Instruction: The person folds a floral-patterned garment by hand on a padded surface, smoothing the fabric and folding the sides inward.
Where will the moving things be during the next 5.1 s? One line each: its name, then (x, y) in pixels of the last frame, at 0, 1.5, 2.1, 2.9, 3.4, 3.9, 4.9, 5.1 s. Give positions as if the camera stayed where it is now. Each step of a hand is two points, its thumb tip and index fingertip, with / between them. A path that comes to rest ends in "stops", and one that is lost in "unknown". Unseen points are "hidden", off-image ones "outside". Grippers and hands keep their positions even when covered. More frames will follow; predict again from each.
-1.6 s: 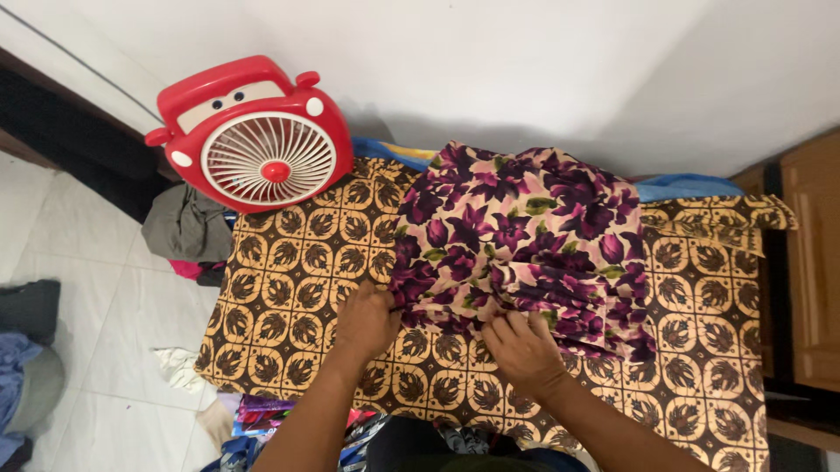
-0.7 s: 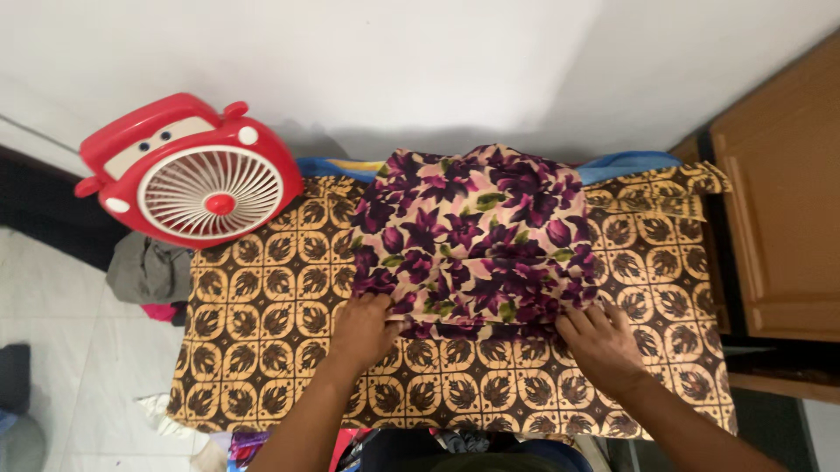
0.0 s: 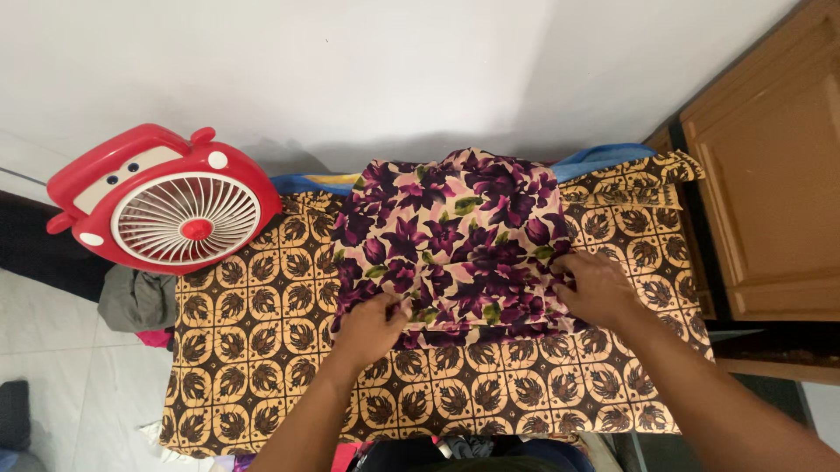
purple floral garment: (454, 249) (455, 248) (455, 247) (457, 249) (458, 248) (453, 249) (459, 261) (462, 272)
left hand: (405, 312)/(396, 305) (379, 340)/(401, 317) (469, 332)/(462, 286) (480, 333)/(462, 284) (480, 332)/(464, 280) (406, 341)/(448, 306) (388, 355)/(437, 326) (401, 377)/(443, 344)
right hand: (560, 288)/(562, 268) (531, 330)/(500, 309) (466, 327)/(466, 285) (447, 336)/(456, 287) (488, 312)/(501, 266) (541, 340)/(516, 293) (568, 324)/(532, 302) (577, 347)/(537, 322)

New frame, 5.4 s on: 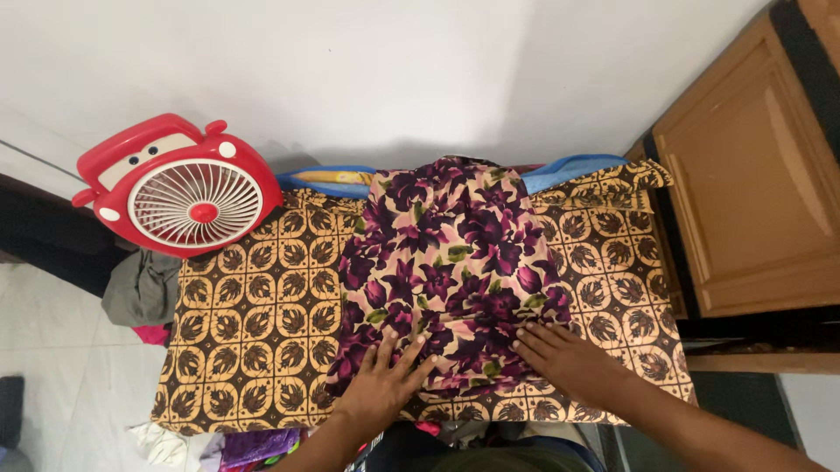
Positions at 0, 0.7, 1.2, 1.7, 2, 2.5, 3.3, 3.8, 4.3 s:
purple floral garment: (453, 281) (467, 281) (456, 261) (456, 278) (452, 293) (455, 292) (468, 294) (461, 307) (444, 296)
left hand: (401, 396)/(434, 353) (380, 213)/(367, 212) (345, 205)/(355, 198) (352, 245)/(341, 225) (358, 252)/(360, 201) (356, 252)/(369, 215) (403, 313)/(470, 290) (389, 312)/(431, 271) (356, 256)/(382, 193)
right hand: (551, 379)/(517, 339) (532, 198)/(549, 183) (574, 189)/(566, 181) (583, 229)/(579, 212) (587, 236)/(584, 224) (588, 230)/(588, 232) (488, 186)/(469, 211) (457, 118)/(445, 79) (505, 283)/(502, 250)

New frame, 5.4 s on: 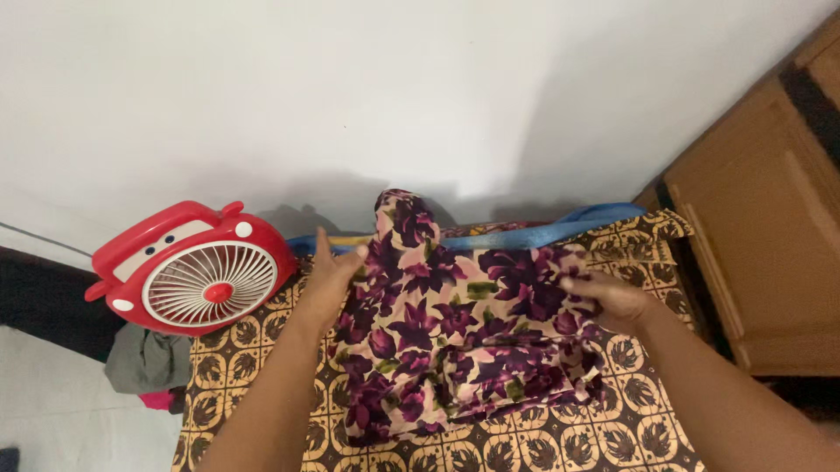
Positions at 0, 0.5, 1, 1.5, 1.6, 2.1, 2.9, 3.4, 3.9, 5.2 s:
purple floral garment: (466, 325) (465, 325) (456, 323) (459, 345) (456, 342) (474, 351) (475, 346) (475, 343) (479, 339) (481, 348)
left hand: (363, 251)/(325, 230) (345, 305)/(346, 311) (379, 382)/(346, 374) (366, 425)/(368, 417) (368, 423)/(367, 416) (390, 287)/(386, 271) (454, 261)/(459, 259) (449, 252)/(452, 249) (500, 262)/(484, 270) (535, 310)/(536, 303)
right hand: (562, 279)/(549, 271) (550, 290)/(544, 289) (564, 351)/(570, 345) (564, 415)/(562, 389) (560, 410)/(563, 384) (557, 288)/(561, 290) (554, 302)/(560, 302) (560, 316)/(545, 299) (556, 335)/(550, 302) (562, 365)/(543, 329)

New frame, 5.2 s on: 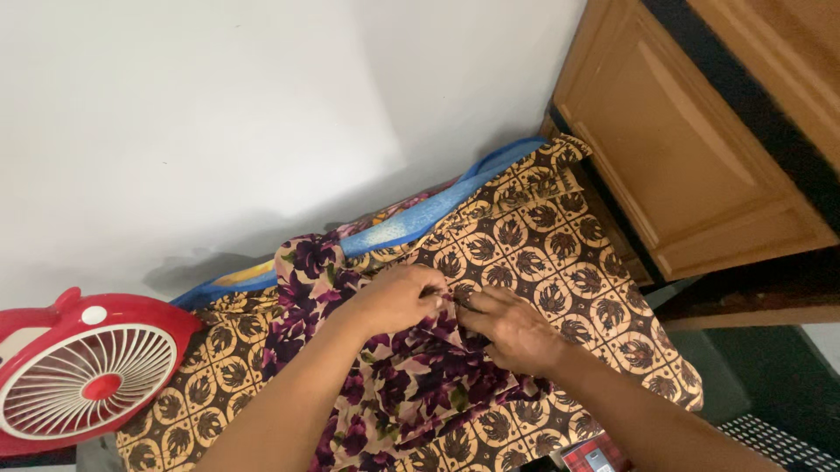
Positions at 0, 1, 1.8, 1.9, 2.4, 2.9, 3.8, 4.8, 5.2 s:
purple floral garment: (400, 364) (403, 387) (391, 377) (390, 374) (390, 370) (393, 371) (396, 374) (379, 371) (378, 370)
left hand: (442, 303)/(443, 293) (370, 373)/(370, 368) (353, 344)/(351, 333) (353, 327)/(353, 317) (350, 320)/(345, 312) (350, 329)/(343, 316) (354, 369)/(350, 372) (310, 388)/(311, 386) (317, 346)/(317, 344)
right hand: (493, 345)/(461, 316) (477, 344)/(460, 332) (462, 305)/(461, 305) (456, 302)/(459, 299) (459, 307)/(459, 290) (472, 292)/(482, 295) (488, 333)/(478, 326) (475, 336)/(486, 341) (477, 350)/(460, 344)

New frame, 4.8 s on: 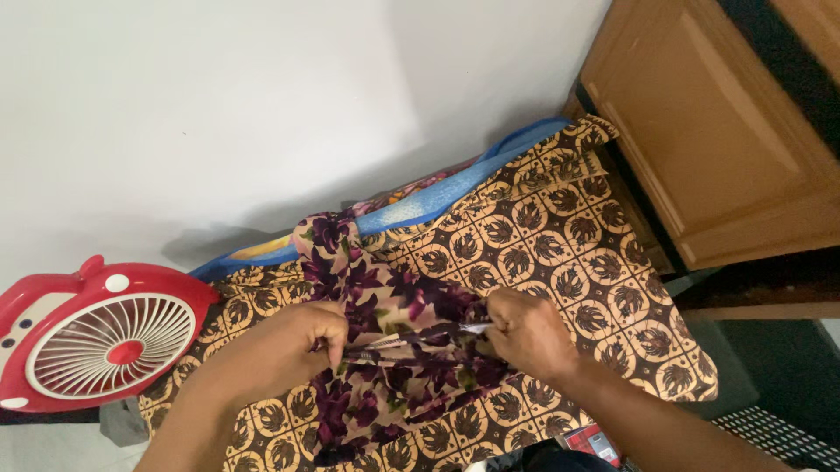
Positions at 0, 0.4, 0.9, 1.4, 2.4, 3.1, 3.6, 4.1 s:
purple floral garment: (396, 351) (396, 350) (402, 354) (403, 351) (411, 353) (414, 352) (418, 341) (427, 329)
left hand: (329, 364)/(330, 362) (337, 324)/(337, 322) (351, 329)/(355, 323) (356, 317)/(359, 315) (372, 279)/(390, 257) (379, 271)/(392, 261) (384, 261)/(401, 248) (432, 267)/(444, 208)
right hand: (494, 321)/(505, 326) (495, 335)/(479, 328) (509, 269)/(506, 275) (502, 293)/(478, 247) (506, 275)/(500, 252) (498, 282)/(500, 266) (500, 285)/(497, 269) (527, 267)/(535, 264)

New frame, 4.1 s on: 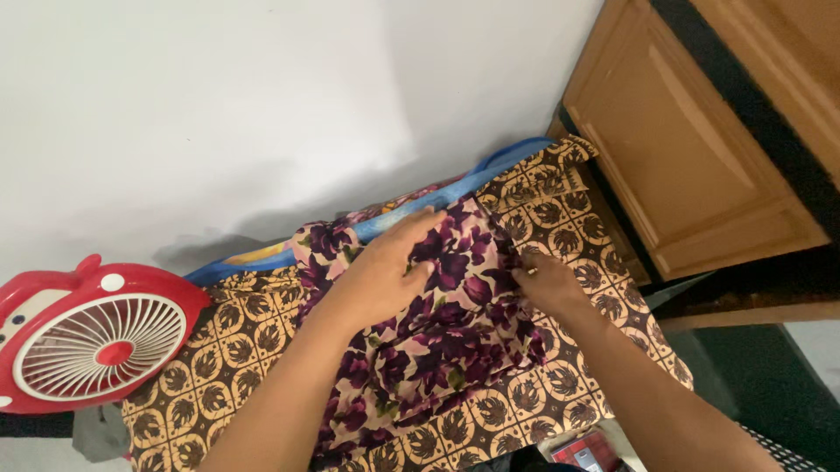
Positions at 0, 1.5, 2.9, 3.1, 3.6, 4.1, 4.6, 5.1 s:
purple floral garment: (420, 330) (412, 309) (376, 320) (373, 321) (376, 321) (365, 345) (386, 363) (401, 387)
left hand: (427, 267)/(439, 211) (299, 227)/(292, 232) (256, 235)/(259, 224) (258, 246)/(240, 216) (236, 261)/(219, 232) (191, 298)/(194, 273) (316, 340)/(280, 307) (322, 415)/(329, 380)
right hand: (516, 273)/(522, 270) (451, 219)/(436, 204) (458, 215)/(457, 204) (456, 212)/(452, 205) (465, 211)/(457, 196) (491, 228)/(482, 209) (477, 286)/(469, 265) (506, 334)/(490, 324)

